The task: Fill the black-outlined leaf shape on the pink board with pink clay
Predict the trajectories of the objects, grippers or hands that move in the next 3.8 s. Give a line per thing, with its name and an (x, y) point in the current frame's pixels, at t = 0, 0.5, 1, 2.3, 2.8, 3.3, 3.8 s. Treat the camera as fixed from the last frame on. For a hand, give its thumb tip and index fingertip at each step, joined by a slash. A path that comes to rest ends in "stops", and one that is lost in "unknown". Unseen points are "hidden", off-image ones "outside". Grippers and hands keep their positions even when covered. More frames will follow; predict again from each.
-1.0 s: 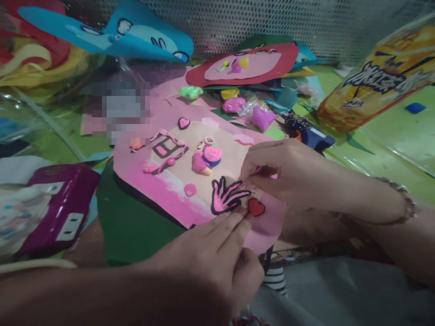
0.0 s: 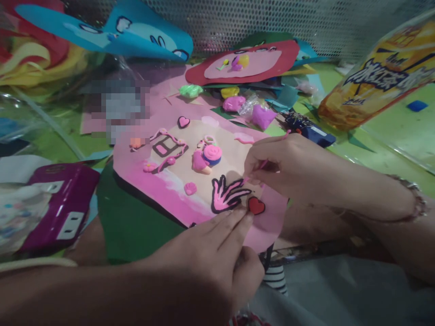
thin pink sculpting tool: (265, 163) (266, 158) (268, 172) (252, 164) (258, 156) (253, 163) (259, 171)
right hand: (263, 169)/(251, 179) (262, 161)/(252, 170) (259, 151)/(244, 160) (247, 185)/(247, 188) (250, 180)/(249, 183) (246, 186)/(243, 188) (255, 192)/(263, 198)

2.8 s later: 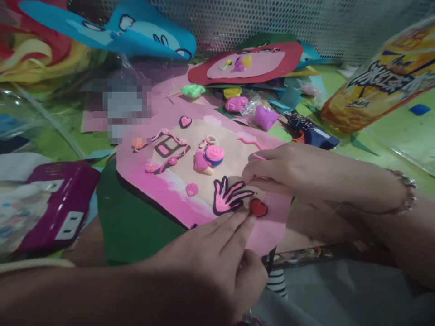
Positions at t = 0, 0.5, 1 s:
thin pink sculpting tool: (261, 158) (256, 165) (262, 172)
right hand: (253, 181)/(251, 184) (249, 187)/(246, 189) (258, 193)/(266, 200)

